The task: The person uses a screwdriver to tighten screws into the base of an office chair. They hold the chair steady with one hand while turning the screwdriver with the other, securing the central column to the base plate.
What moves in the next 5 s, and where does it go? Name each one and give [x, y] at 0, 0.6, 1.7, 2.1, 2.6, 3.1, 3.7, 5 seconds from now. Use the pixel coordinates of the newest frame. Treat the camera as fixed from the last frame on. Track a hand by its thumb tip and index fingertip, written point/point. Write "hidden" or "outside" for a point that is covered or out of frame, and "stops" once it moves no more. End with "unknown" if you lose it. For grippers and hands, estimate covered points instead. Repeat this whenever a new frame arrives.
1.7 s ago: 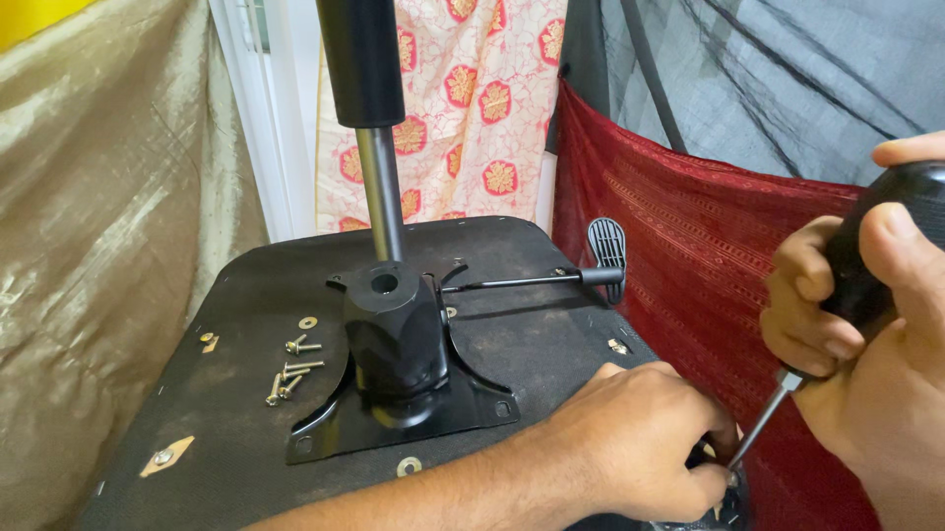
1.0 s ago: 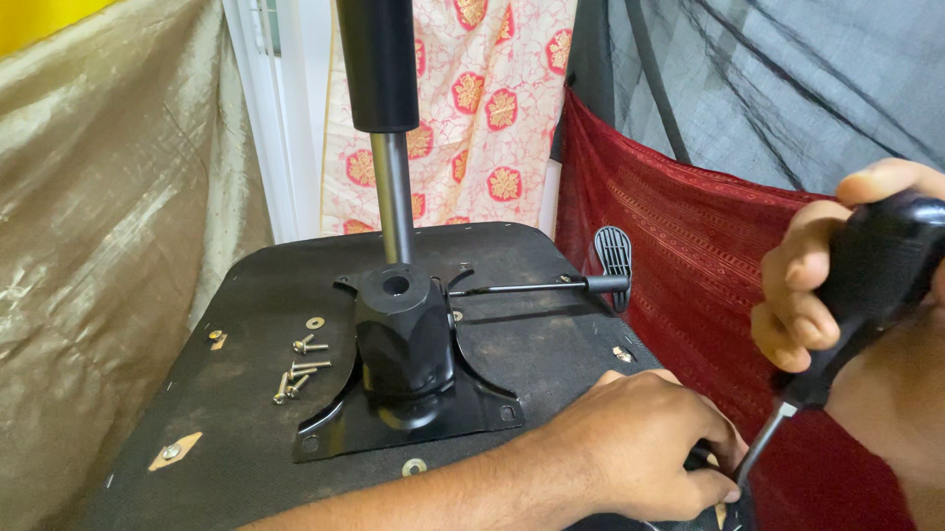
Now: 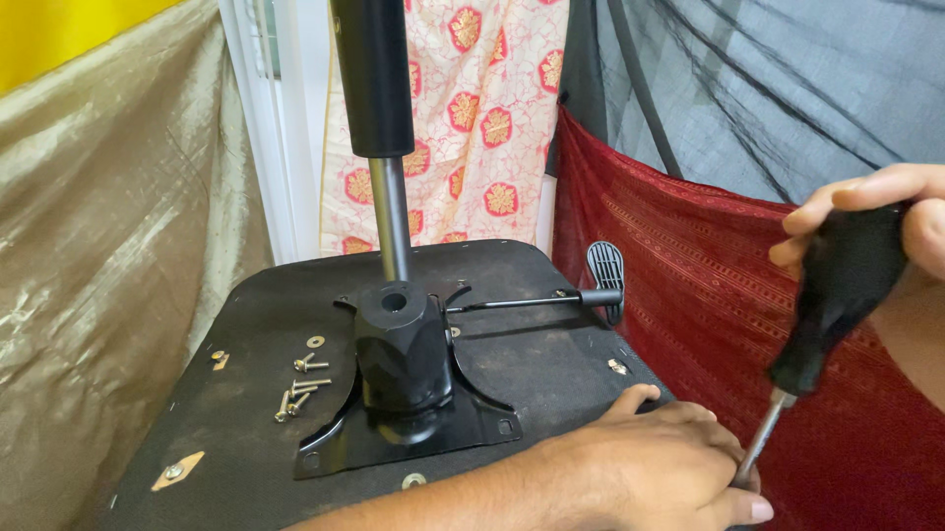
black-handled screwdriver: [812, 339] [806, 335] [867, 378] [873, 386] [845, 366] [838, 379] [829, 348] [864, 384]
left hand: [758, 517]/[747, 501] [765, 512]/[733, 504] [765, 509]/[734, 491] [769, 514]/[741, 502] [767, 518]/[731, 503] [763, 519]/[728, 510] [759, 519]/[735, 511] [770, 522]/[740, 517]
right hand: [914, 197]/[833, 188] [869, 223]/[831, 193] [916, 251]/[897, 280] [907, 255]/[888, 286] [896, 240]/[883, 273] [871, 253]/[869, 287] [890, 210]/[839, 231] [904, 241]/[901, 268]

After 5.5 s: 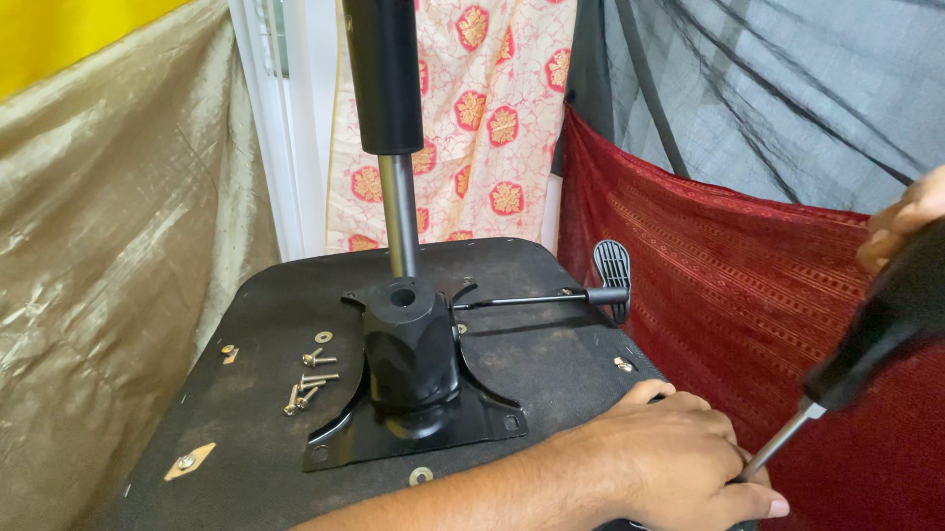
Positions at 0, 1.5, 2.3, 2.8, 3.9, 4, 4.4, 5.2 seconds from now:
black-handled screwdriver: [856, 360] [850, 354] [855, 354] [852, 356] [862, 363] [862, 359] [879, 469] hidden
left hand: [773, 512]/[741, 511] [773, 516]/[744, 515] [775, 520]/[747, 505] [777, 520]/[749, 505] [775, 517]/[746, 508] [776, 521]/[742, 511] [777, 520]/[763, 509] [720, 524]/[735, 518]
right hand: [909, 240]/[900, 262] [887, 194]/[860, 222] [921, 232]/[897, 247] [869, 230]/[905, 276] [944, 239]/[929, 236] [927, 230]/[916, 237] [926, 261]/[901, 291] [931, 300]/[863, 285]

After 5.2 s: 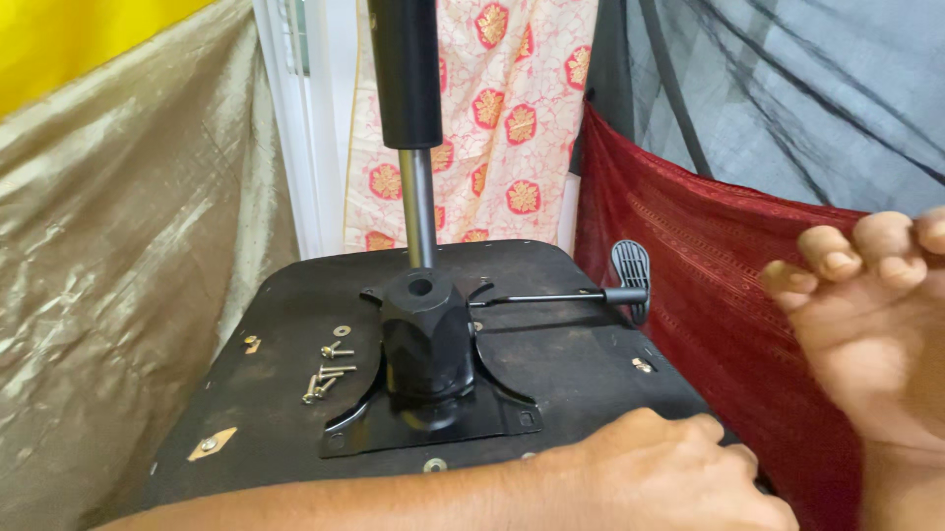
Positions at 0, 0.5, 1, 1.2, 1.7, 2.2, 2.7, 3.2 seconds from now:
black-handled screwdriver: hidden hidden [666, 489] [752, 420] [809, 386] [795, 393] [799, 397] [817, 362]
left hand: [744, 526]/[759, 522] outside/[697, 517] [632, 426]/[586, 428] [608, 356]/[560, 375] outside/[623, 407] outside/[627, 520] outside outside/[629, 502]
right hand: outside/[900, 287] [899, 284]/[817, 283] [833, 277]/[731, 256] [798, 439]/[690, 317] [822, 441]/[757, 370] [814, 443]/[748, 384] [816, 444]/[754, 385] [826, 371]/[784, 350]

